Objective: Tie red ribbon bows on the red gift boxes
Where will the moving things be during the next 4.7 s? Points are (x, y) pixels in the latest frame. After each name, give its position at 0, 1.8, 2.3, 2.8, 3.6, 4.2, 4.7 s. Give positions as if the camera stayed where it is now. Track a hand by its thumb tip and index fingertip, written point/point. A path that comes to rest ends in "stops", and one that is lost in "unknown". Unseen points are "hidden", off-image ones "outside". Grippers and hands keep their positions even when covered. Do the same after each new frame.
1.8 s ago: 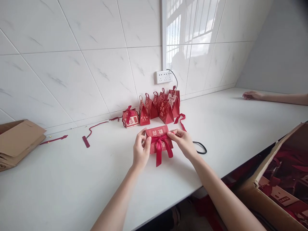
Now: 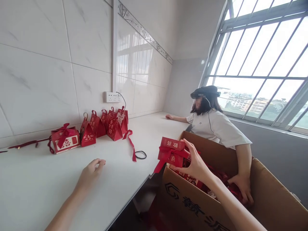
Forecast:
red gift box with ribbon bow and gold characters: (172, 153) (210, 158) hidden hidden hidden hidden hidden
red gift box with bow and gold rope handles: hidden hidden hidden hidden outside (69, 154) (62, 176)
left hand: (106, 159)/(106, 164) (108, 166)/(108, 166) (108, 171)/(112, 168) (62, 179)/(62, 168) outside (60, 184)/(56, 171) (55, 179)/(44, 166)
right hand: (175, 165)/(183, 138) (202, 148)/(222, 155) unknown

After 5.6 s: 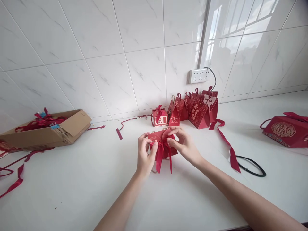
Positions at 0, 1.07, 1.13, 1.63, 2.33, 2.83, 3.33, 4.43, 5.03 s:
left hand: (155, 142)/(153, 145) (151, 138)/(151, 143) (151, 138)/(151, 144) (150, 139)/(151, 144) (159, 143)/(146, 132) (164, 150)/(147, 130) (159, 145)/(146, 130) (159, 142)/(147, 135) (161, 144)/(150, 135)
right hand: (167, 137)/(169, 136) (170, 135)/(177, 143) (170, 135)/(177, 143) (171, 134)/(178, 143) (170, 136)/(175, 143) (164, 146)/(170, 136) (168, 156)/(161, 135) (176, 145)/(174, 149) (166, 138)/(174, 143)

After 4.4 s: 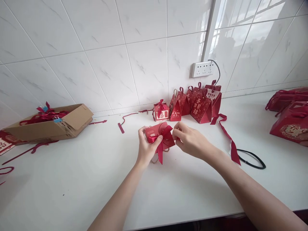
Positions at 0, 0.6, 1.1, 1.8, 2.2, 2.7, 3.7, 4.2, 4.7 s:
red gift box with bow and gold rope handles: (159, 138) (161, 138) (160, 138) (160, 141) (171, 127) (171, 129) (173, 121) (178, 133) (173, 127)
left hand: (161, 135)/(149, 128) (163, 137)/(151, 128) (153, 130)/(151, 125) (154, 129)/(155, 130) (142, 127)/(150, 124) (154, 137)/(154, 124) (149, 137)/(152, 133) (153, 138)/(155, 139) unknown
right hand: (178, 138)/(176, 142) (168, 131)/(175, 136) (170, 130)/(177, 137) (171, 153)/(166, 118) (180, 119)/(170, 119) (182, 116)/(169, 126) (175, 135)/(180, 110) (179, 126)/(164, 130) (184, 124)/(164, 126)

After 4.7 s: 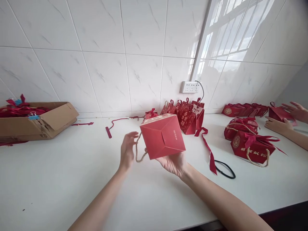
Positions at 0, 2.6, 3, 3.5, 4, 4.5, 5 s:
red gift box with bow and gold rope handles: (163, 136) (152, 146) (156, 137) (154, 137) (150, 152) (155, 136) (153, 146)
right hand: (173, 134)/(155, 135) (157, 172)/(170, 131) (157, 158)/(171, 126) (158, 150)/(167, 127) (158, 167)/(157, 133) (157, 155)/(166, 127) (162, 159)/(155, 132)

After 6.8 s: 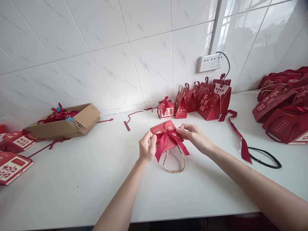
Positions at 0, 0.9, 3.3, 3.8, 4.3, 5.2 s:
red gift box with bow and red cord handles: (288, 127) (288, 127) (288, 127) (288, 127) (295, 126) (158, 137)
left hand: (156, 136)/(151, 144) (153, 133)/(147, 140) (161, 139)/(161, 144) (163, 142)/(163, 146) (162, 141)/(162, 146) (157, 142)/(149, 123)
right hand: (175, 128)/(183, 135) (174, 134)/(176, 132) unknown

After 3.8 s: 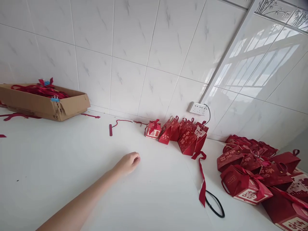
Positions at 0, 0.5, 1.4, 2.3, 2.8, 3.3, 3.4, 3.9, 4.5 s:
red gift box with bow and red cord handles: (244, 186) (240, 183) (137, 154) (145, 154) (148, 155) (147, 156) (147, 157) (147, 155) (145, 154)
left hand: (140, 160)/(138, 165) (140, 159)/(138, 164) (136, 158)/(135, 137) (143, 165)/(139, 137) (144, 167)/(142, 139) (144, 159)/(139, 153) (144, 159)/(138, 156) (141, 153)/(136, 153) (139, 149)/(130, 157)

